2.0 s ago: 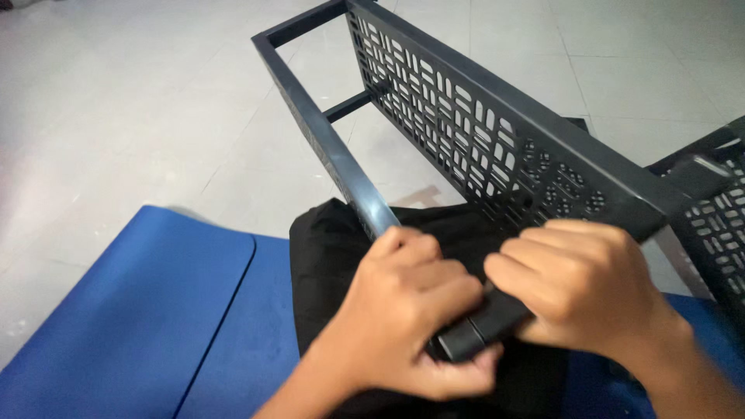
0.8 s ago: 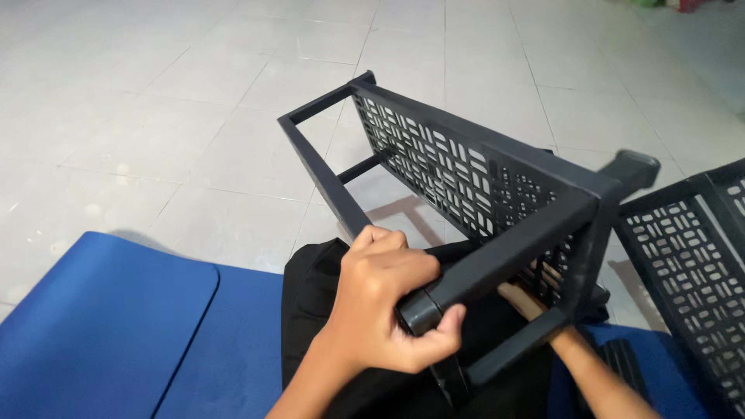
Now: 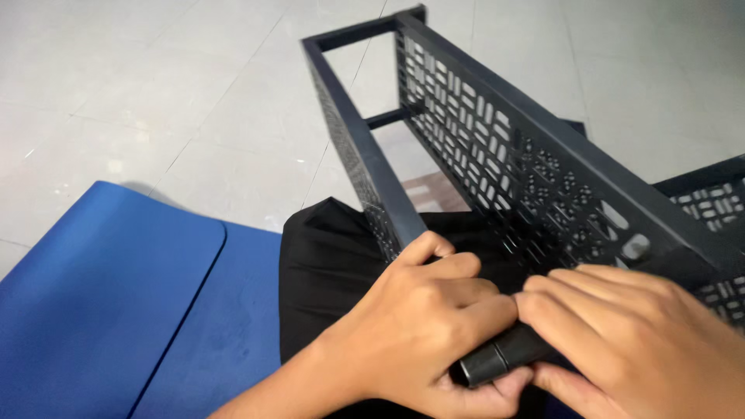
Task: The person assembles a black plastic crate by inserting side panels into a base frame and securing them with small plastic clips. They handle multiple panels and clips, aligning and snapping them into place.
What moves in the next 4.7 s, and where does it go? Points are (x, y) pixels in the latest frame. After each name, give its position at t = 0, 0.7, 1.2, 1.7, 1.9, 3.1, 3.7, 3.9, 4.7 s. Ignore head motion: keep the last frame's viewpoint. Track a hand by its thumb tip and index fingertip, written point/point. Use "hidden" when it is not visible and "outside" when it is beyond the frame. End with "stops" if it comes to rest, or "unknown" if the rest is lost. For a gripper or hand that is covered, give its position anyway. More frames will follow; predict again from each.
black perforated shelf panel: (361, 175) (368, 172) (369, 185) (370, 198) (371, 195) (381, 158) (389, 147) (389, 140) (379, 128)
black perforated shelf panel with four legs: (512, 163) (515, 173) (517, 191) (521, 214) (523, 210) (522, 174) (525, 160) (524, 153) (537, 128)
left hand: (515, 380)/(503, 319) (475, 401)/(456, 349) (455, 383)/(456, 331) (462, 381)/(446, 334) (462, 381)/(444, 334) (450, 317)/(438, 282) (418, 330)/(428, 280) (416, 327)/(426, 274) (391, 317)/(413, 265)
right hand: (532, 370)/(520, 301) (517, 395)/(500, 326) (507, 367)/(473, 290) (495, 374)/(486, 302) (495, 366)/(480, 297) (445, 340)/(462, 313) (454, 320)/(468, 308) (454, 313)/(469, 300) (455, 271)/(474, 259)

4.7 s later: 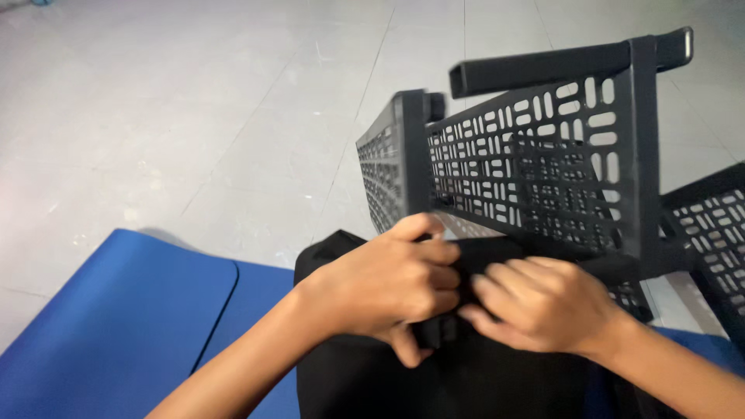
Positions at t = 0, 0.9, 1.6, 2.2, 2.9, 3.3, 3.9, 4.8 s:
black perforated shelf panel: (387, 175) (371, 175) (369, 105) (369, 98) (400, 62) (413, 22) (396, 202) (376, 229)
black perforated shelf panel with four legs: (536, 163) (522, 173) (515, 74) (485, 77) (510, 50) (554, 38) (541, 195) (513, 222)
left hand: (412, 359)/(430, 304) (393, 355)/(395, 296) (408, 159)/(394, 119) (389, 168)/(365, 128) (411, 99)/(394, 44) (422, 61)/outside (417, 171)/(394, 114) (464, 415)/(445, 349)
right hand: (472, 307)/(489, 293) (498, 333)/(480, 294) (562, 177)/(675, 123) (464, 160)/(479, 146) (506, 90)/(507, 93) outside/(570, 9) (528, 115)/(527, 137) (555, 405)/(529, 311)

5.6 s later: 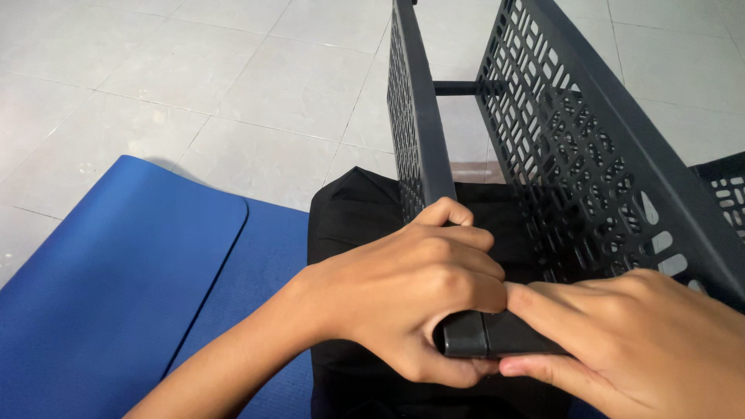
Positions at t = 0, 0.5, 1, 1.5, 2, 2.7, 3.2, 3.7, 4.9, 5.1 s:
black perforated shelf panel: (417, 140) (413, 143) (395, 140) (410, 103) (438, 156) (410, 132) (419, 142) (387, 125) (298, 122) (309, 124)
black perforated shelf panel with four legs: (570, 151) (565, 151) (563, 146) (575, 117) (634, 127) (559, 144) (553, 155) (563, 141) (564, 93) (559, 89)
left hand: (469, 381)/(464, 321) (465, 382)/(459, 326) (444, 349)/(476, 290) (512, 247)/(478, 210) (503, 106)/(476, 107) (427, 309)/(445, 274) (420, 298)/(447, 267) (400, 273)/(419, 238) (303, 193)/(280, 188) (310, 207)/(294, 199)
right hand: (531, 377)/(513, 303) (531, 381)/(516, 309) (539, 342)/(503, 264) (535, 239)/(539, 169) (470, 313)/(474, 256) (436, 300)/(473, 297) (437, 306)/(474, 297) (468, 290)/(469, 257) (532, 172)/(540, 167) (528, 176)/(542, 160)

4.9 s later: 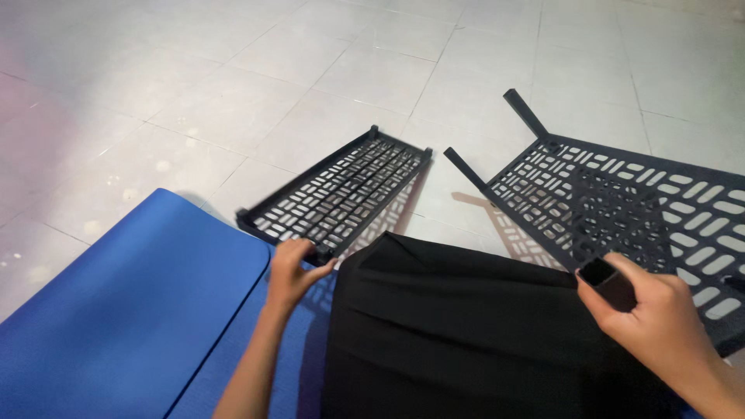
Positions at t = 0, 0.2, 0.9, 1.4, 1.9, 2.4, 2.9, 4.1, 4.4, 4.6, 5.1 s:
black perforated shelf panel: (340, 192) (348, 192) (351, 193) (357, 190) (348, 186) (348, 193) (332, 175) (548, 54) (656, 187) (641, 224) (632, 254)
black perforated shelf panel with four legs: (623, 215) (622, 213) (585, 234) (550, 227) (526, 169) (476, 166) (475, 172) (460, 167) stops
left hand: (334, 262)/(312, 254) (336, 272)/(321, 262) (362, 230)/(350, 220) (395, 224)/(396, 229) (328, 267)/(328, 254) (354, 252)/(344, 251) (324, 209)/(332, 196) (554, 112)/(548, 103) (661, 221)/(635, 230) (639, 238)/(616, 252) (630, 265)/(605, 280)
right hand: (582, 286)/(591, 282) (576, 289)/(592, 274) (627, 274)/(649, 298) (678, 253)/(685, 274) (552, 150)/(556, 164) (468, 166)/(467, 182) (451, 190)/(453, 191) (713, 178)/(692, 170) outside outside outside

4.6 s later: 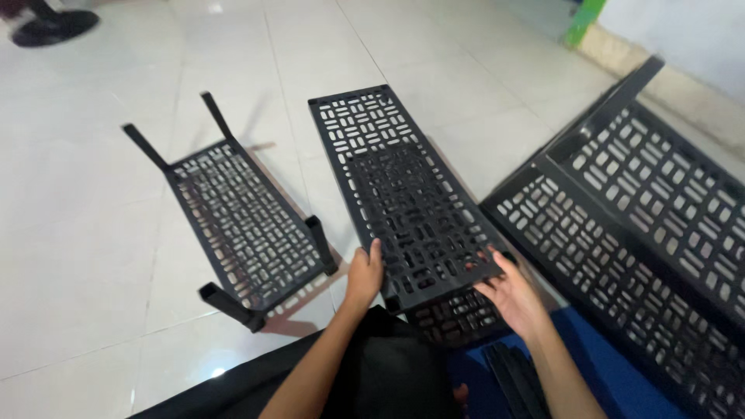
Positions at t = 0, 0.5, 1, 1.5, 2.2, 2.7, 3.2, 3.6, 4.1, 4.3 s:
black perforated shelf panel: (398, 196) (414, 213) (424, 216) stops
black perforated shelf panel with four legs: (244, 223) (244, 223) (244, 223) (244, 223) (244, 223) (249, 222) (251, 220) (249, 242) (227, 299) (208, 310)
left hand: (375, 244)/(373, 261) (398, 253)/(393, 274) (412, 263)/(397, 273) (403, 258)/(384, 273) (289, 347)/(277, 319) (229, 329)/(199, 320) (216, 316)/(207, 313) (136, 354)/(142, 346) outside outside
right hand: (500, 257)/(488, 250) (495, 258)/(491, 253) (510, 275)/(504, 270) (495, 273)/(490, 273) (385, 282)/(380, 276) (276, 281)/(299, 244) (253, 339)/(244, 307) (200, 362)/(174, 349) outside outside

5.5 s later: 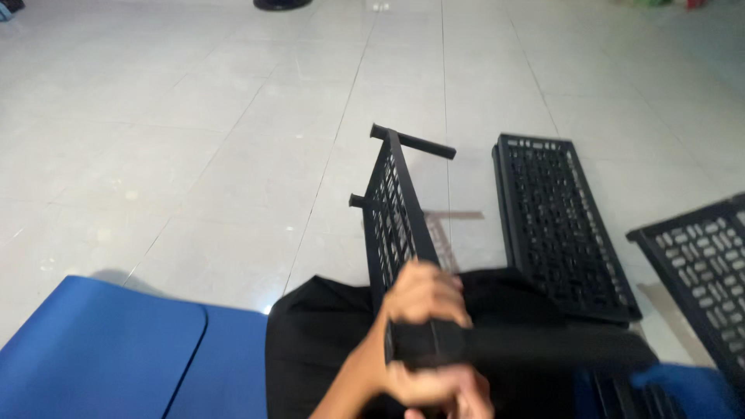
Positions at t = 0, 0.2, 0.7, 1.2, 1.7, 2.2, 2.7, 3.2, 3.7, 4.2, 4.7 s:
left hand: (477, 384)/(470, 326) (471, 394)/(461, 347) outside/(434, 386) outside/(426, 381) outside/(415, 394) outside/(414, 400) outside/(423, 392) outside/(418, 401) outside/(421, 400) outside/(423, 409) outside/(425, 408)
right hand: (426, 409)/(440, 379) outside/(508, 404) outside/(451, 367) outside/(435, 356) outside/(431, 383) outside/(432, 388) outside/(445, 384) outside/(437, 393) outside/(437, 392) outside/(440, 399) outside/(438, 397)

